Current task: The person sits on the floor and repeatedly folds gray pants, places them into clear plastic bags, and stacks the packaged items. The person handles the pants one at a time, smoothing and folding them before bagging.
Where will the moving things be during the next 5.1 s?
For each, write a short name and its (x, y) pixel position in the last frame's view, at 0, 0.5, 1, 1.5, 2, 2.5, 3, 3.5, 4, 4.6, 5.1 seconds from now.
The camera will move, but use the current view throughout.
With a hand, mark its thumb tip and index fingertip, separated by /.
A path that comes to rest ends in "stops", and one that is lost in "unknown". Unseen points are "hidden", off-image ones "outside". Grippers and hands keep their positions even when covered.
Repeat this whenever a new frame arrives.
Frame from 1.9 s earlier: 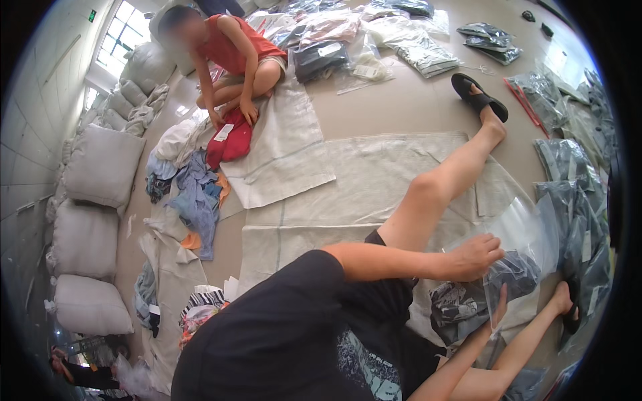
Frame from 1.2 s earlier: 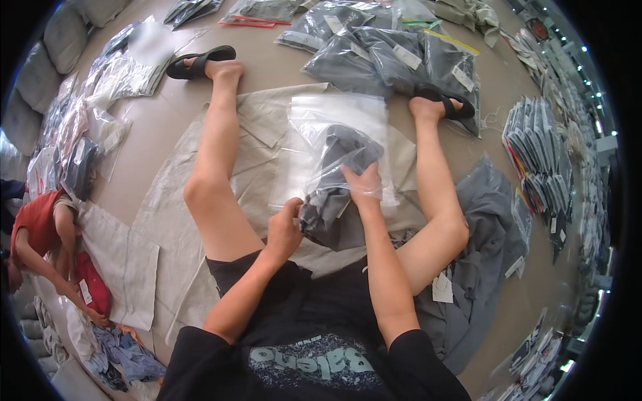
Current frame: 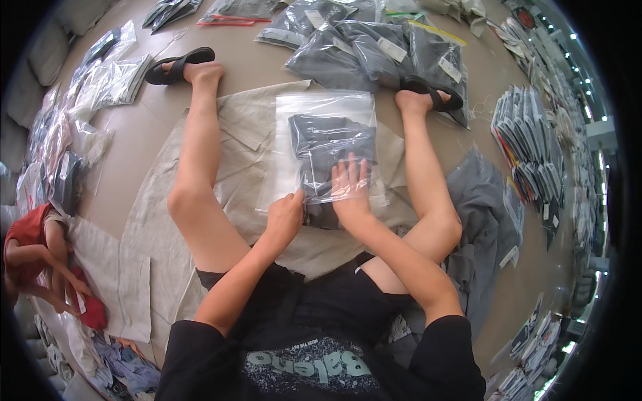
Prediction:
gray garment with white tag: (331, 165) (318, 161) (313, 156) (319, 150) (297, 148) (300, 119) (278, 137) (250, 124) (299, 119) (318, 160) (296, 157)
clear plastic bag: (326, 150) (318, 143) (313, 149) (319, 142) (299, 137) (302, 120) (280, 132) (250, 128) (302, 115) (318, 163) (295, 158)
left hand: (299, 203)/(299, 200) (294, 209)/(295, 207) (290, 213)/(289, 211) (295, 211)/(293, 203) (278, 183)/(273, 181) (238, 109)/(238, 110) (213, 95)/(214, 88) (345, 141)/(349, 136) (257, 90)/(259, 87) (288, 153)/(275, 156) (295, 131)/(294, 129)
right hand: (338, 187)/(335, 165) (303, 208)/(299, 184) (314, 192)/(335, 160) (372, 183)/(372, 174) (342, 187)/(348, 172) (373, 125)/(372, 120) (367, 135)/(367, 131) (363, 143)/(361, 137) (395, 103)/(392, 102) (300, 177)/(312, 146) (344, 149)/(369, 141)

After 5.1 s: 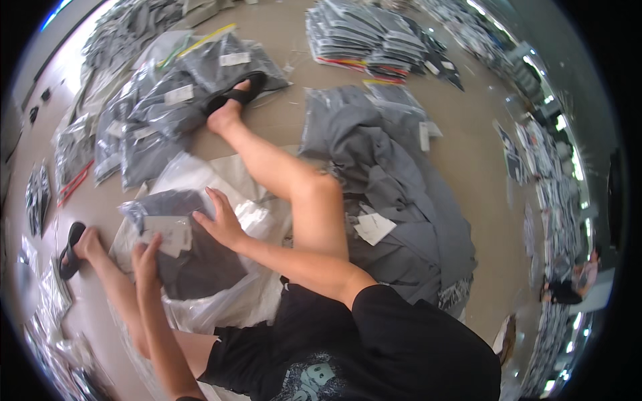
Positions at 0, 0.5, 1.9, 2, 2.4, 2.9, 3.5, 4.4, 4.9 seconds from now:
gray garment with white tag: (186, 244) (199, 137) (375, 87) stops
clear plastic bag: (186, 246) (199, 137) (375, 87) stops
gray garment with patterned cuffs: (371, 150) (371, 150) (371, 150) (371, 150) (379, 141) (288, 5) (141, 281) (155, 326) (169, 293)
left hand: (156, 237)/(157, 234) (98, 174)/(117, 161) (167, 208)/(170, 207) (147, 212)/(151, 211) (128, 232)/(133, 231) (107, 257)/(95, 243) (180, 344)/(171, 342) (187, 381)/(181, 380) (132, 342)/(133, 341)
right hand: (196, 214)/(210, 188) (252, 95)/(237, 92) (515, 231)/(517, 229) (503, 235)/(507, 232) (410, 154)/(410, 154) outside (181, 290)/(165, 293) (204, 289)/(192, 287) (185, 238)/(184, 231)

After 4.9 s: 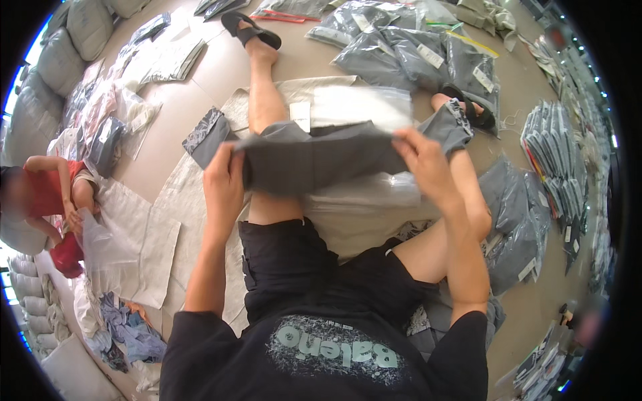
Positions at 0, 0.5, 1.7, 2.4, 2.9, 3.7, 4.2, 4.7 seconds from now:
gray garment with patterned cuffs: (321, 158) (350, 88) (432, 24) (418, 85) (372, 133) (364, 132) (365, 112) (351, 182)
left hand: (241, 150)/(240, 151) outside unknown
right hand: (396, 144)/(397, 139) (493, 54)/(482, 44) unknown

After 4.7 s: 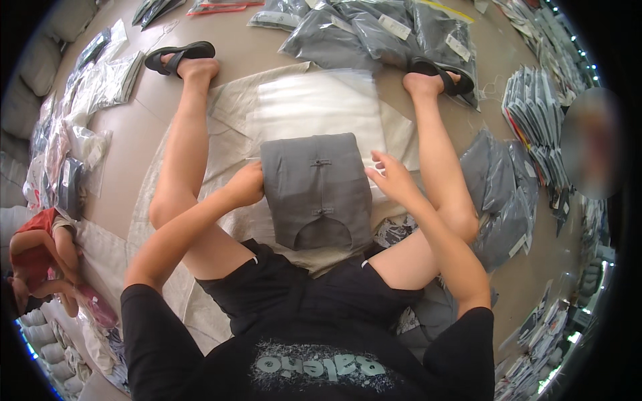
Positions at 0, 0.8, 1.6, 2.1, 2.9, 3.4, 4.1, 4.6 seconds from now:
gray garment with patterned cuffs: (316, 190) (311, 169) (314, 155) (310, 171) (309, 169) (309, 174) (319, 173) (410, 158)
left hand: (272, 184)/(278, 172) (289, 190)/(280, 193) (303, 182)/(300, 187) (267, 169)/(261, 176) (281, 168)/(271, 166) (285, 172)/(272, 161) (302, 189)/(302, 165) (299, 182)/(287, 165)
right hand: (367, 175)/(369, 155) (307, 195)/(308, 152) (325, 165)/(319, 163) (296, 235)/(288, 202) (327, 158)/(338, 150) (322, 166)/(324, 162) (316, 162)/(318, 159) (409, 141)/(405, 115)

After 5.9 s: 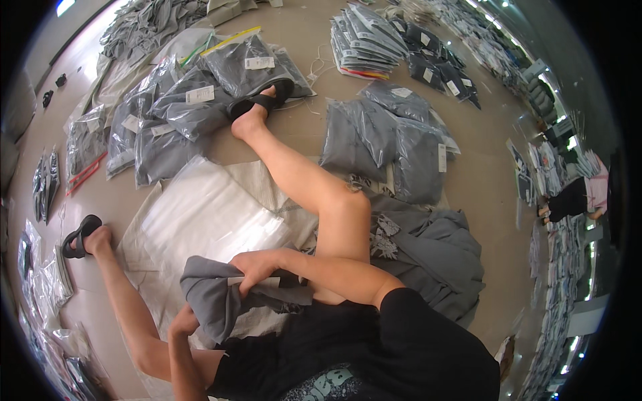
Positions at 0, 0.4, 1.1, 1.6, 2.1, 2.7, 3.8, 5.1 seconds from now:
gray garment with patterned cuffs: (226, 293) (220, 313) (216, 311) (218, 314) (231, 316) (223, 271) (223, 232) (204, 227)
clear plastic bag: (211, 226) (210, 232) (219, 232) (206, 231) (199, 248) (188, 272) (206, 239) (204, 232)
left hand: (217, 305)/(220, 293) (219, 317)/(217, 306) (216, 306)/(216, 297) (208, 305)/(209, 296) (165, 283)/(166, 281) (233, 291)/(233, 279) (238, 299)/(224, 291) (216, 291)/(216, 284)
right hand: (245, 298)/(233, 291) (247, 311)/(227, 303) (238, 311)/(222, 300) (245, 309)/(228, 300) (247, 316)/(234, 311) (229, 283)/(233, 268) (209, 241)/(227, 228) (260, 246)/(254, 242)

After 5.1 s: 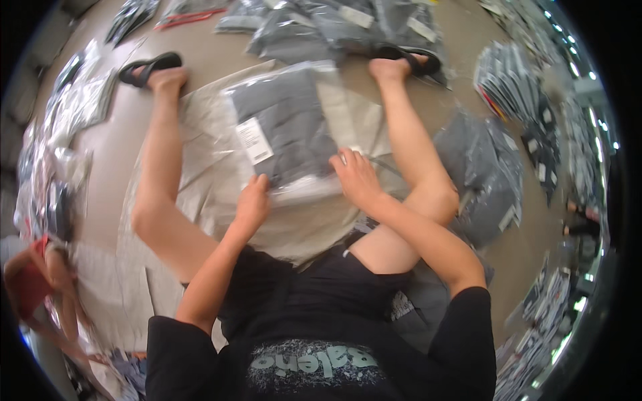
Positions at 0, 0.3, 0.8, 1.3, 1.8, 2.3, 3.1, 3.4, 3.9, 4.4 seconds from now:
gray garment with patterned cuffs: (283, 128) (278, 125) (276, 112) (285, 101) (285, 135) (283, 149) (295, 88) (446, 58) (494, 155) (494, 155)
clear plastic bag: (284, 132) (280, 123) (281, 111) (289, 101) (287, 135) (283, 149) (292, 90) (444, 60) (494, 155) (494, 155)
left hand: (262, 193)/(266, 186) (240, 176)/(244, 168) (251, 149)/(254, 127) (287, 135)/(286, 134) (261, 198)/(258, 195) (262, 144)/(251, 149) (191, 50)/(209, 50) (249, 82)/(261, 83) (231, 97)/(236, 98) (236, 97)/(242, 97)
right hand: (336, 177)/(333, 170) (342, 151)/(344, 149) (306, 132)/(311, 127) (305, 137)/(303, 131) (363, 164)/(360, 161) (274, 167)/(281, 136) (354, 66)/(342, 55) (531, 97)/(516, 82) (450, 240)/(457, 250) (494, 376)/(494, 376)

